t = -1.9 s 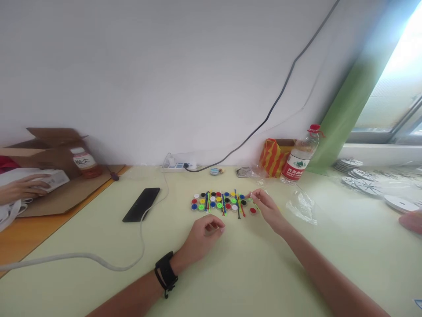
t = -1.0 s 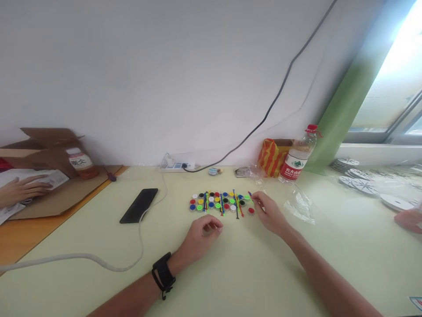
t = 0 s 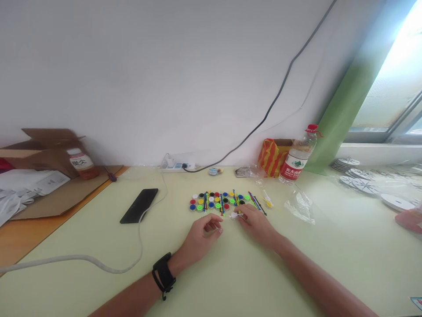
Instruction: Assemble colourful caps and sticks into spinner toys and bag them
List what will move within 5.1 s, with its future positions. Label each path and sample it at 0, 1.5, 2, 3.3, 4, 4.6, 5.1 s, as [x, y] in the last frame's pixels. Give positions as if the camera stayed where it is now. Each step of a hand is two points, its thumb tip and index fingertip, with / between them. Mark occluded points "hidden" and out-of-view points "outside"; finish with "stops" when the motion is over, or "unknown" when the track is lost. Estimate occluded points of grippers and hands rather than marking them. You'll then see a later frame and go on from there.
red cap: [251, 208] [251, 208] [251, 208] [251, 208] [251, 208] [240, 232] [230, 243]
white stick: [235, 214] [242, 208] [240, 207] [237, 205] stops
left hand: [221, 228]/[222, 224] [222, 231]/[223, 231] [222, 231]/[222, 232] [222, 233]/[223, 235] [234, 260]/[242, 228] [246, 274]/[253, 241] [237, 249]/[239, 248]
right hand: [239, 216]/[235, 216] [261, 194]/[260, 197] [248, 213]/[249, 217] [262, 199]/[260, 200] [258, 203]/[251, 201] [256, 202]/[253, 203] [256, 202]/[255, 205]

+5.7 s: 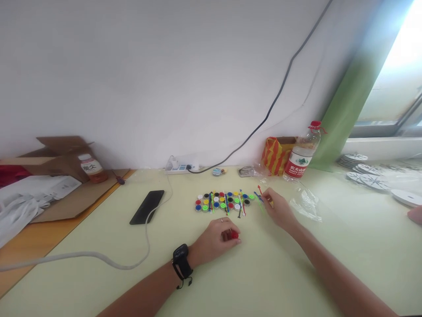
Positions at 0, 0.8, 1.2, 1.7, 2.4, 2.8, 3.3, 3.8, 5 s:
red cap: [235, 234] [226, 223] [227, 225] [227, 226] [229, 224] [229, 224] [227, 224] [228, 225] hidden
red stick: [261, 192] [230, 216] [232, 226] [231, 228] [232, 226] [232, 228] [230, 223] [229, 226] [287, 174]
left hand: [242, 243]/[240, 239] [232, 233]/[230, 222] [234, 231]/[236, 225] [234, 233]/[231, 233] [229, 227]/[228, 222] [229, 226]/[228, 220] [227, 221]/[228, 218] [228, 222]/[229, 218] [231, 223]/[232, 233]
right hand: [263, 198]/[264, 200] [240, 217]/[233, 218] [234, 229]/[232, 229] [236, 228]/[235, 227] [240, 225]/[234, 208] [238, 225]/[246, 235] [238, 231]/[237, 201] [237, 227]/[245, 235] [285, 181]/[285, 186]

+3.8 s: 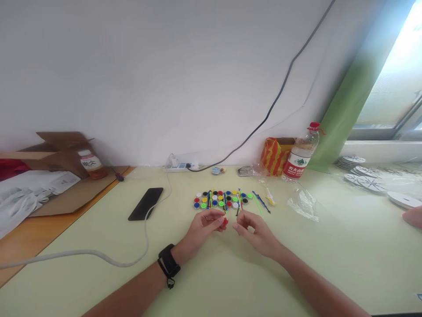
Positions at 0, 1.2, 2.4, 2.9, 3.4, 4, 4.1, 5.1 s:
red cap: [225, 224] hidden hidden hidden hidden [277, 197] stops
red stick: [226, 223] [284, 174] hidden hidden hidden [278, 197] stops
black cap: [245, 201] [245, 201] [245, 201] [245, 201] [245, 201] [245, 201] [245, 201] [234, 238]
black stick: [264, 204] [264, 204] [264, 205] [264, 204] [263, 198] [256, 202] [256, 202] [245, 229]
left hand: [225, 220]/[226, 216] [228, 220]/[229, 230] [231, 226]/[230, 234] [231, 226]/[231, 235] [231, 226]/[231, 235] [231, 225]/[231, 234] [231, 226]/[231, 234] [233, 246]/[236, 233]
right hand: [234, 224]/[241, 233] [282, 181]/[282, 185] [263, 200]/[260, 202] [267, 202]/[265, 205] [261, 201]/[257, 195] [259, 206]/[251, 205] [260, 206]/[251, 205] [252, 229]/[243, 235]

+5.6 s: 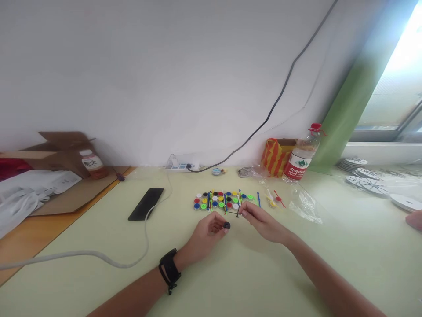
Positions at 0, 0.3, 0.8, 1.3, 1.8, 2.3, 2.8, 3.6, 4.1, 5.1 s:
black stick: [242, 214] [225, 223] [226, 224] [222, 226] [220, 227] [227, 225] [228, 227] [226, 221] [230, 224] [273, 203]
left hand: [229, 230]/[228, 226] [230, 229]/[229, 220] [231, 229]/[234, 224] [231, 228]/[232, 220] [230, 227]/[231, 222] [230, 227]/[229, 224] [228, 225]/[228, 220] [226, 221]/[224, 218] [229, 229]/[227, 221] [232, 230]/[231, 229]
right hand: [243, 213]/[241, 219] [235, 221]/[229, 223] [231, 225]/[230, 225] [233, 225]/[230, 227] [232, 224]/[232, 226] [233, 223]/[234, 228] [236, 218]/[233, 209] [235, 223]/[252, 238] [231, 225]/[236, 232] [274, 203]/[278, 207]

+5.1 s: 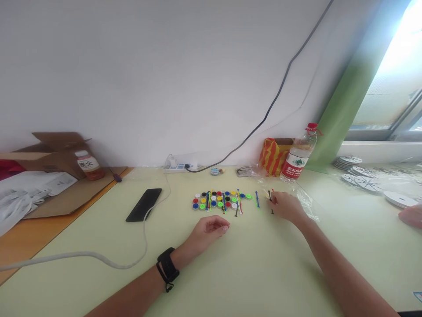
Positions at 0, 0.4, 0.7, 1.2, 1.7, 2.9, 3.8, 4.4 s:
right hand: [272, 202]/[275, 206] [263, 202]/[257, 200] [264, 201]/[260, 205] [262, 197]/[260, 200] [255, 205]/[251, 204] [257, 198]/[259, 202] [257, 201]/[249, 198] [256, 202]/[249, 199]

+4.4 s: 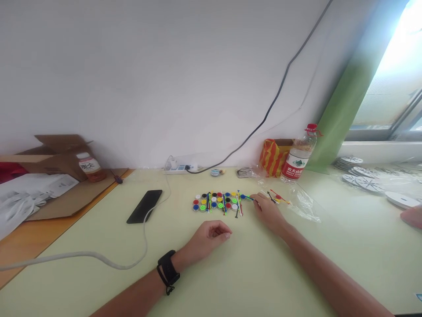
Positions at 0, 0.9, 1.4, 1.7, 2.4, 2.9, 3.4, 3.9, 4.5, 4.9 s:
blue cap: [243, 196] [245, 230] [232, 240] [226, 231] [227, 229] [227, 230] [227, 231] [228, 231] [226, 225] [227, 226]
blue stick: [251, 199] [251, 222] [240, 229] [235, 224] [234, 228] [235, 228] [234, 229] [229, 234] [228, 227] [228, 227]
left hand: [233, 236]/[231, 238] [232, 241]/[233, 233] [233, 246]/[235, 241] [231, 237]/[231, 233] [232, 233]/[234, 230] [233, 234]/[236, 230] [232, 235]/[233, 233] [232, 235]/[234, 234] [227, 224]/[226, 222] [229, 226]/[227, 224]
right hand: [257, 203]/[249, 200] [258, 217]/[256, 223] [248, 223]/[246, 229] [243, 225]/[243, 225] [231, 231]/[232, 230] [231, 232]/[234, 230] [232, 233]/[237, 235] [233, 230]/[236, 231] [233, 227]/[233, 228] [232, 227]/[238, 232]

